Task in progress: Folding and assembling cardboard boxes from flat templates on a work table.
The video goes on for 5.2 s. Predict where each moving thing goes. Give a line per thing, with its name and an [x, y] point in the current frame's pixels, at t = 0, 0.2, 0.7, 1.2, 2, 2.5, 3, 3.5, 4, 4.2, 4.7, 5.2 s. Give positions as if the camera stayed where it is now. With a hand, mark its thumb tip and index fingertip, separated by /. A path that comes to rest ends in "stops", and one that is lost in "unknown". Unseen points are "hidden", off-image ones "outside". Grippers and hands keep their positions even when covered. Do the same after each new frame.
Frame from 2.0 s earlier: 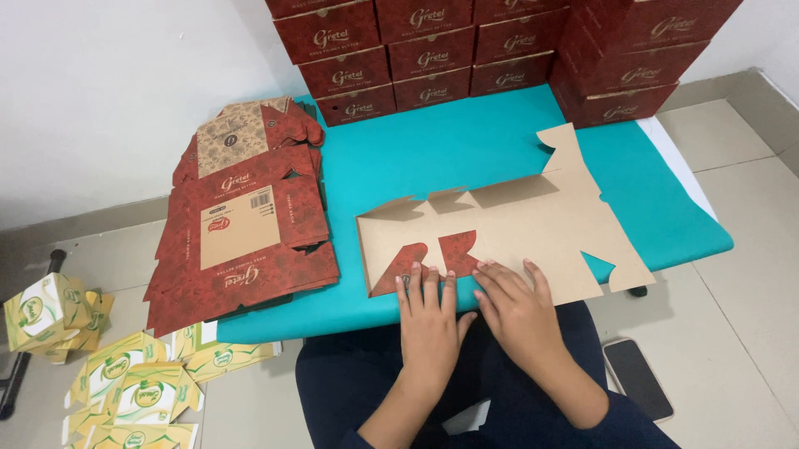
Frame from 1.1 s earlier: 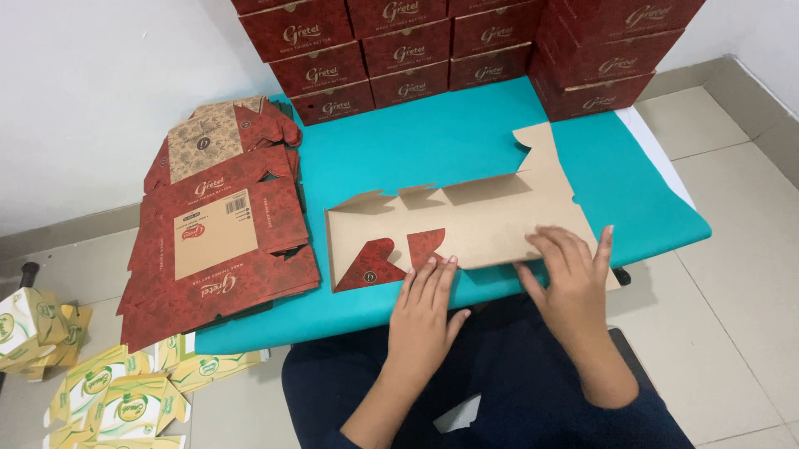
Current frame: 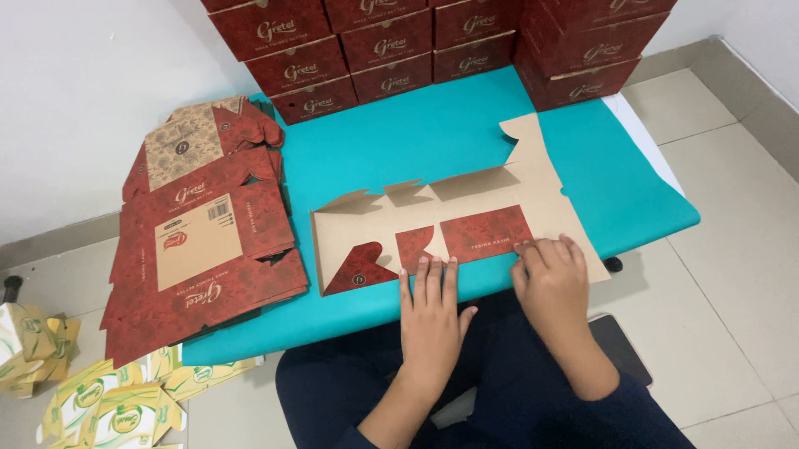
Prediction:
red and tan cardboard box: [452, 224] [450, 225] [452, 221] [454, 221] [448, 216] [446, 218] [449, 211] [434, 208] stops
left hand: [476, 308]/[454, 258] [477, 313]/[452, 260] [518, 317]/[523, 261] [544, 298]/[532, 241] [556, 299]/[536, 235] [553, 304]/[538, 237] [504, 244]/[509, 213] [490, 241]/[488, 234] [494, 251]/[493, 230] stops
right hand: [526, 256]/[518, 250] [500, 266]/[493, 261] [512, 292]/[497, 269] [570, 275]/[583, 228] [563, 239]/[567, 223] [563, 245]/[567, 228] [566, 233]/[579, 211] [517, 235]/[517, 226] [511, 237]/[505, 226] [517, 229]/[512, 224] [529, 224]/[527, 221] [502, 240]/[497, 228]

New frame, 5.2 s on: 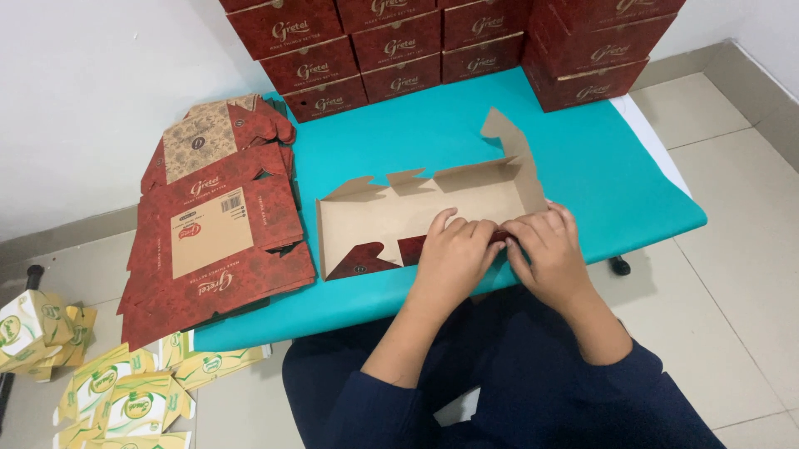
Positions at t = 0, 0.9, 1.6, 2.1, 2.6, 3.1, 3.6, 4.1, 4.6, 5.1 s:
red and tan cardboard box: [437, 202] [436, 210] [443, 202] [447, 198] [443, 202] [448, 192] [438, 184] [443, 178] stops
left hand: [495, 248]/[492, 230] [407, 274]/[388, 253] [455, 243]/[455, 240] [467, 240]/[474, 232] [436, 249]/[440, 245] [405, 228]/[391, 194] [431, 251]/[435, 220] [429, 246]/[435, 231] stops
right hand: [507, 238]/[502, 226] [508, 235]/[506, 225] [498, 234]/[496, 228] [496, 235]/[491, 228] [548, 217]/[529, 190] [513, 253]/[513, 212] [469, 222]/[465, 201] [473, 216]/[481, 211] [471, 217]/[479, 212] [478, 211]/[461, 187]

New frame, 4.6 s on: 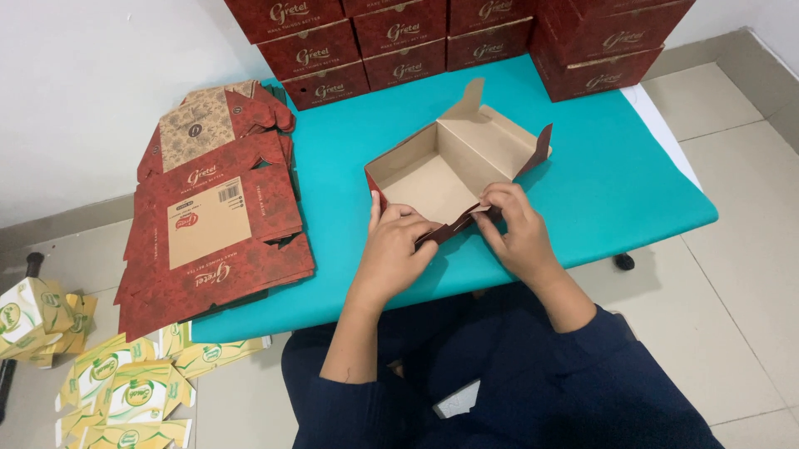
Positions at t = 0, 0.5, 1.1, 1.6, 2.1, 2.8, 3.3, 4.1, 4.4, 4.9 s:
red and tan cardboard box: [449, 171] [449, 170] [450, 165] [450, 165] [452, 163] [452, 165] [447, 207] [434, 190] [436, 203] [439, 213]
left hand: [434, 242]/[443, 231] [433, 244]/[442, 231] [445, 233]/[440, 217] [449, 224]/[435, 214] [445, 225]/[439, 220] [451, 223]/[444, 222] [389, 208]/[378, 187] [354, 170]/[355, 151] [385, 195]/[366, 161] [381, 212]/[365, 175]
right hand: [476, 212]/[484, 207] [483, 206]/[467, 181] [473, 219]/[454, 198] [474, 217]/[456, 196] [476, 217]/[458, 195] [468, 226]/[455, 207] [489, 202]/[498, 213] [502, 101]/[471, 109] [481, 168]/[479, 125] [494, 196]/[484, 153]

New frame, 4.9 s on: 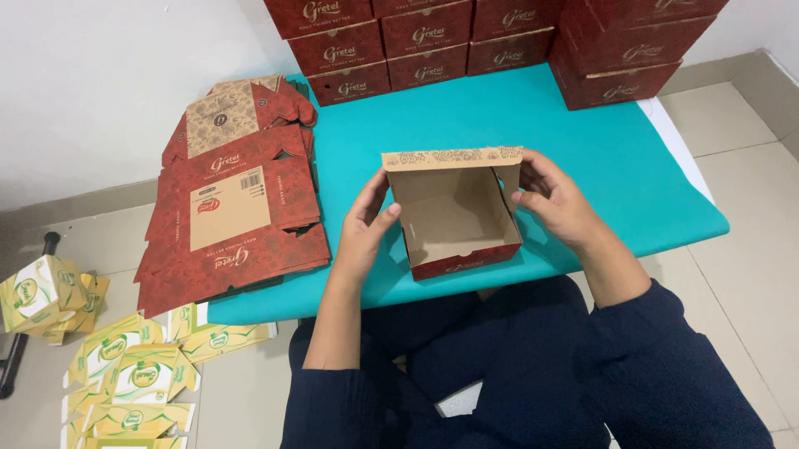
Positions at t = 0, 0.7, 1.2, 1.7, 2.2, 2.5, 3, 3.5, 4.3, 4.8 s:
red and tan cardboard box: [457, 210] [459, 214] [458, 215] [454, 209] [458, 203] [457, 204] [455, 204] [454, 204] outside hidden
left hand: [402, 206]/[387, 169] [405, 229]/[393, 176] [409, 260]/[395, 225] [412, 250]/[410, 250] [421, 243]/[407, 232] [420, 241]/[413, 232] [414, 242]/[416, 234] [416, 250]/[415, 235] [421, 256]/[410, 233] [423, 256]/[413, 235]
right hand: [512, 197]/[504, 154] [521, 218]/[502, 169] [529, 224]/[520, 196] [517, 233]/[516, 224] [521, 226]/[525, 224] [516, 227]/[520, 224] [513, 234]/[513, 229] [501, 240]/[501, 230] outside unknown

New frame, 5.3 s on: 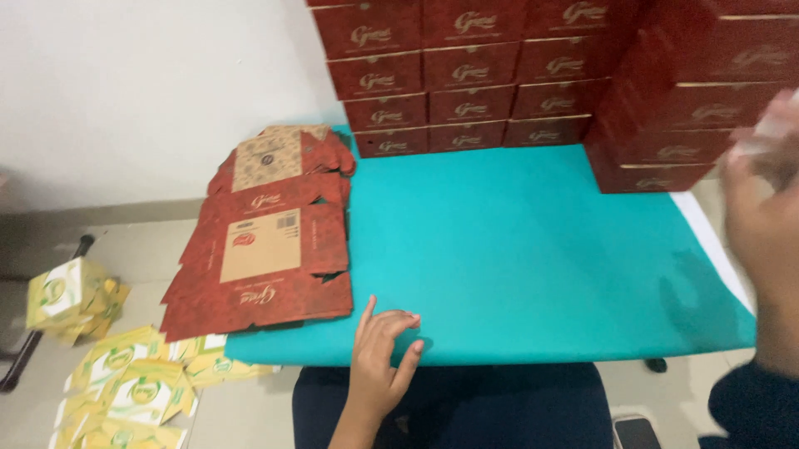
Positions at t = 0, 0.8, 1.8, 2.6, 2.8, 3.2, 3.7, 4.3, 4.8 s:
red and tan cardboard box template: [262, 237] [254, 255] [110, 195] [426, 291] [479, 297] [476, 274] [479, 245] [478, 253] [478, 254]
left hand: [413, 340]/[415, 320] [244, 328]/[244, 330] [22, 285]/[17, 272] [412, 392]/[392, 366] [457, 394]/[440, 368] [487, 428]/[478, 415] [505, 379]/[492, 333] [496, 379]/[476, 323] [488, 378]/[473, 325]

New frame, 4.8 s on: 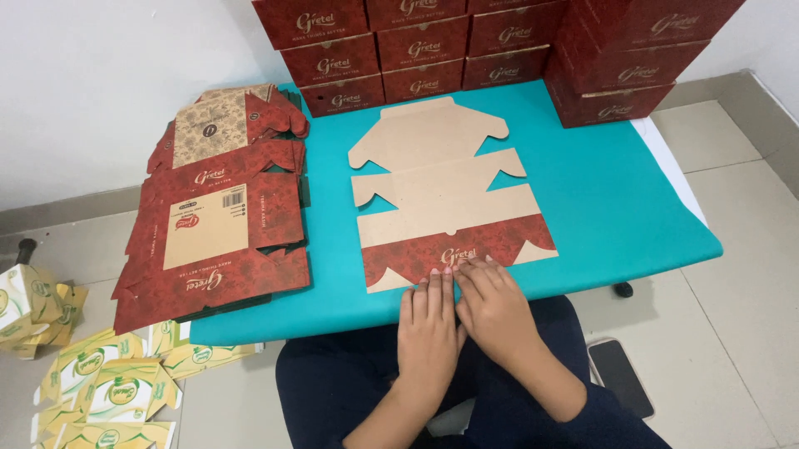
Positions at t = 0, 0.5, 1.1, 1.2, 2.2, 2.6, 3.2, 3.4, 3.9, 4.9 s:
red and tan cardboard box template: [447, 200] [449, 200] [445, 215] [445, 216] [449, 214] [448, 216] [448, 215] [449, 214] [448, 214] [461, 239]
left hand: [466, 323]/[447, 273] [472, 326]/[446, 274] [467, 331]/[450, 300] [470, 342]/[464, 317] [468, 313]/[435, 262] [472, 316]/[434, 265] [464, 316]/[434, 265] [461, 321]/[433, 268] [447, 328]/[411, 270] [393, 290]/[381, 279]
right hand: [465, 293]/[457, 270] [499, 272]/[487, 243] [506, 277]/[503, 271] [511, 266]/[508, 261] [449, 286]/[444, 264] [511, 273]/[497, 260] [466, 277]/[450, 267] [517, 261]/[503, 257] [520, 240]/[516, 245] [514, 219]/[504, 198]

